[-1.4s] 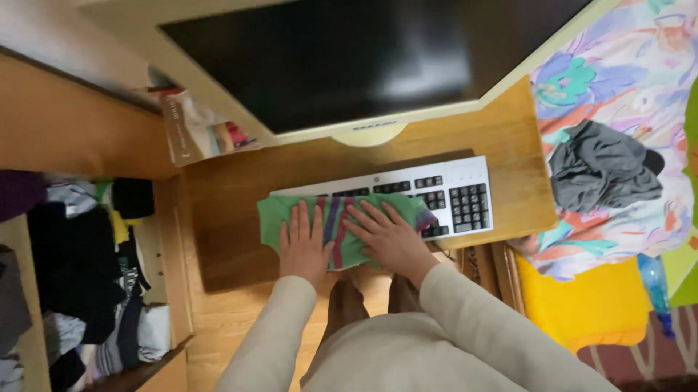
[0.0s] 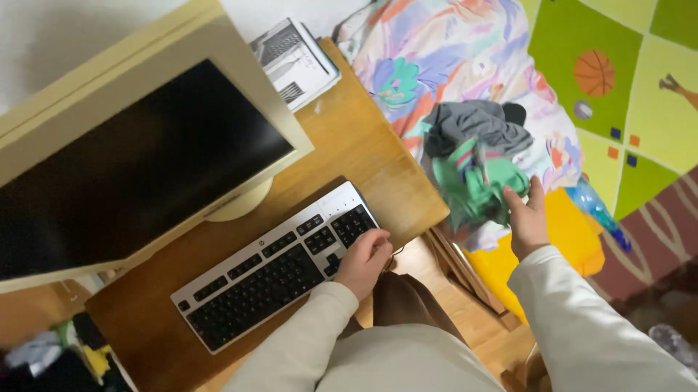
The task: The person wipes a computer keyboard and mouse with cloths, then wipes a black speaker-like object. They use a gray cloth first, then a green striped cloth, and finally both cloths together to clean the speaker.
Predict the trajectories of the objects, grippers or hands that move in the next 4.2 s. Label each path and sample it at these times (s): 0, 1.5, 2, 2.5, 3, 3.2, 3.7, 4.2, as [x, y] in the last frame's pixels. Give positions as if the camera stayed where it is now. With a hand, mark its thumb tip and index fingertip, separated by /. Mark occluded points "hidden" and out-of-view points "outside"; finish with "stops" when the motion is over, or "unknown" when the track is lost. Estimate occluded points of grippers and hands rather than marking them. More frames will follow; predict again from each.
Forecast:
black wired mouse: hidden hidden hidden [409, 243] [426, 275] [447, 291] [476, 340] [458, 311]
left hand: [391, 246]/[390, 236] [397, 262]/[399, 250] [392, 248]/[396, 239] [403, 246]/[402, 231] [418, 282]/[408, 252] [415, 284]/[408, 275] [439, 326]/[439, 326] [460, 275]/[484, 262]
right hand: [510, 188]/[536, 181] [404, 232]/[404, 233] [401, 224]/[400, 221] [410, 241]/[409, 234] [426, 277]/[431, 263] [446, 293]/[453, 275] [483, 345]/[498, 324] [459, 320]/[474, 280]

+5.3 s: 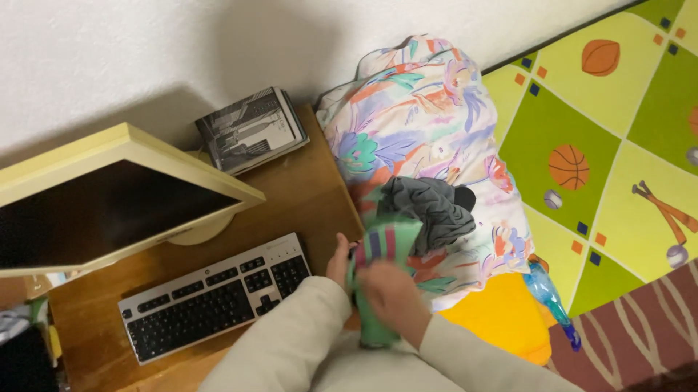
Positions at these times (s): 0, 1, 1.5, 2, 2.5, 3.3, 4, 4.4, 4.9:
green striped cloth: [384, 261] [381, 264] [419, 345] [443, 366] [389, 351] [338, 301] [401, 292] [411, 274] [411, 274]
black wired mouse: hidden [363, 290] [395, 284] [463, 300] [388, 282] [328, 252] [323, 253] stops
black oval speaker-like case: [465, 198] [465, 198] [465, 198] [465, 198] [465, 198] [465, 198] [465, 198] [465, 198] [452, 191]
left hand: [339, 232]/[361, 247] [362, 235]/[377, 243] [393, 251]/[411, 254] [399, 260]/[409, 264] [355, 242]/[362, 207] [289, 273]/[297, 266] [360, 263]/[366, 247] [415, 231]/[398, 201] [401, 213]/[402, 198]
right hand: [369, 286]/[360, 283] [381, 233]/[374, 221] [399, 299]/[403, 282] [453, 314]/[460, 309] [382, 302]/[393, 285] [323, 265]/[341, 254] [407, 261]/[410, 255] [468, 221]/[472, 221] [441, 208]/[444, 206]

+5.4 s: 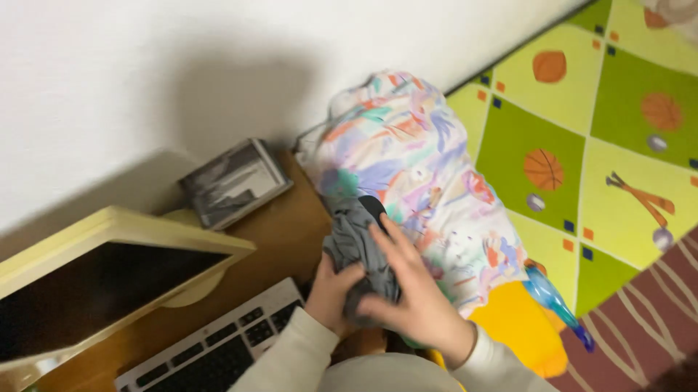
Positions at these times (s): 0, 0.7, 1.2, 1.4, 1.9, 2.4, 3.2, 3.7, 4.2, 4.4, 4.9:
gray cloth: [358, 256] [191, 384] outside outside outside outside outside outside outside outside outside
black oval speaker-like case: [373, 211] [254, 320] outside outside outside outside outside outside outside outside outside
left hand: [362, 258]/[351, 228] [175, 364]/[193, 303] outside/[150, 369] outside/[110, 365] outside/[32, 389] outside/[117, 373] outside outside outside/[108, 369] outside outside
right hand: [365, 294]/[373, 229] outside/[184, 352] outside outside outside outside outside outside outside outside outside

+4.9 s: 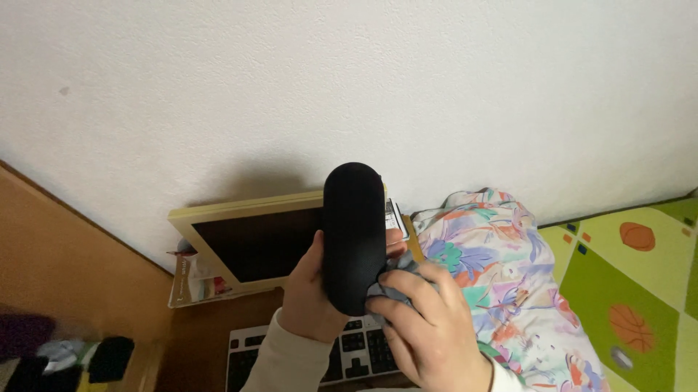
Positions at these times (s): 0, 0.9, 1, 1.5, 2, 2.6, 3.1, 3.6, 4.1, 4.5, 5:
green striped cloth: [487, 352] [487, 352] [487, 352] [487, 352] [487, 352] [487, 352] [487, 352] [487, 352] [487, 352] [489, 352] [310, 352]
gray cloth: [397, 283] [442, 218] [437, 218] [440, 221] [401, 312] [372, 330] [428, 286] [504, 331] [518, 328] stops
black oval speaker-like case: [354, 237] [402, 267] [398, 263] [406, 271] [380, 258] [364, 262] [420, 263] [425, 272] [434, 291] [402, 293] [320, 309]
left hand: [320, 231]/[388, 230] [387, 253]/[399, 226] [388, 252]/[398, 223] [392, 256]/[408, 230] [364, 236]/[380, 262] [348, 236]/[363, 256] [411, 256]/[420, 265] [407, 252]/[447, 263] [420, 281]/[438, 274] [386, 279]/[413, 274] [308, 305]/[325, 281]
right hand: [387, 313]/[373, 302] [421, 219]/[420, 217] [420, 224]/[416, 219] [424, 227]/[416, 219] [391, 329]/[380, 318] [364, 349]/[350, 337] [413, 297]/[414, 295] [495, 340]/[496, 323] [490, 389]/[498, 343] [496, 369]/[494, 347] [350, 359]/[362, 339]

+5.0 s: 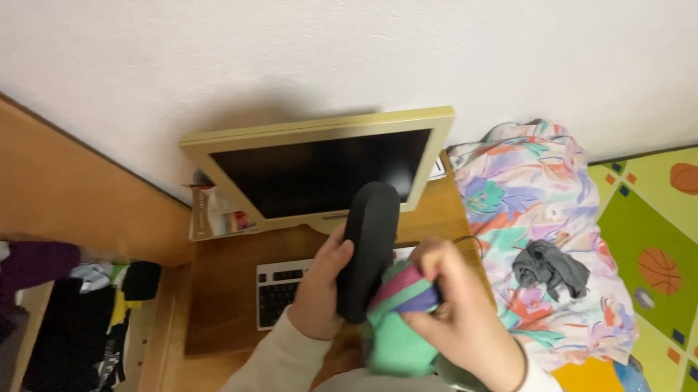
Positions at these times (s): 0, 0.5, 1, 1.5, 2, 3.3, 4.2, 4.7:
green striped cloth: [401, 318] [322, 285] [287, 282] [269, 327] [225, 358] [248, 351] [329, 249] [312, 299]
black oval speaker-like case: [368, 250] [277, 284] [244, 266] [244, 235] [233, 236] [241, 246] [260, 277] [289, 287]
left hand: [356, 247]/[371, 220] [274, 262]/[299, 219] [232, 238]/[266, 211] [209, 225]/[251, 217] [184, 209]/[257, 212] [198, 220]/[270, 234] [228, 246]/[259, 210] [284, 255]/[299, 221]
right hand: [410, 309]/[429, 289] [295, 260]/[280, 240] [258, 225]/[258, 216] [229, 290]/[236, 276] [208, 342]/[218, 328] [223, 348]/[234, 331] [239, 232]/[234, 222] [300, 228]/[303, 225]

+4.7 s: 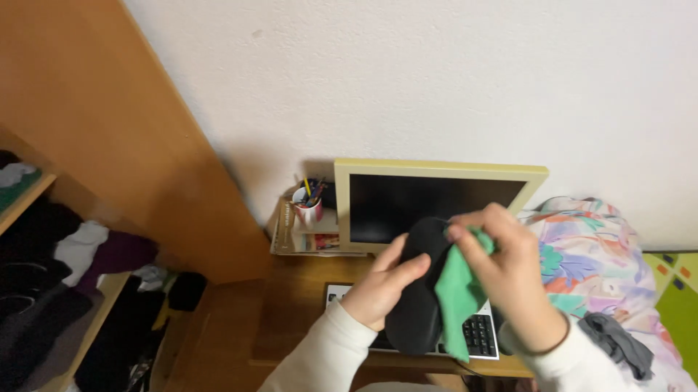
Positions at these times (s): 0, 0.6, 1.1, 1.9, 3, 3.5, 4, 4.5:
green striped cloth: [460, 289] [420, 324] [395, 329] [402, 342] [468, 339] [587, 335] [513, 251] [467, 228]
black oval speaker-like case: [420, 285] [421, 232] [431, 229] [466, 231] [575, 154] [661, 184] [546, 162] [487, 168]
left hand: [424, 256]/[430, 235] [390, 227]/[423, 230] [393, 222]/[421, 233] [398, 238]/[417, 230] [455, 232]/[459, 215] [585, 249]/[564, 233] [517, 258]/[514, 265] [481, 270]/[480, 276]
right hand: [449, 234]/[450, 232] [424, 308]/[428, 284] [415, 303]/[407, 291] [407, 309]/[403, 292] [467, 325]/[496, 299] [603, 292]/[593, 280] [508, 211]/[503, 215] [463, 197]/[468, 199]

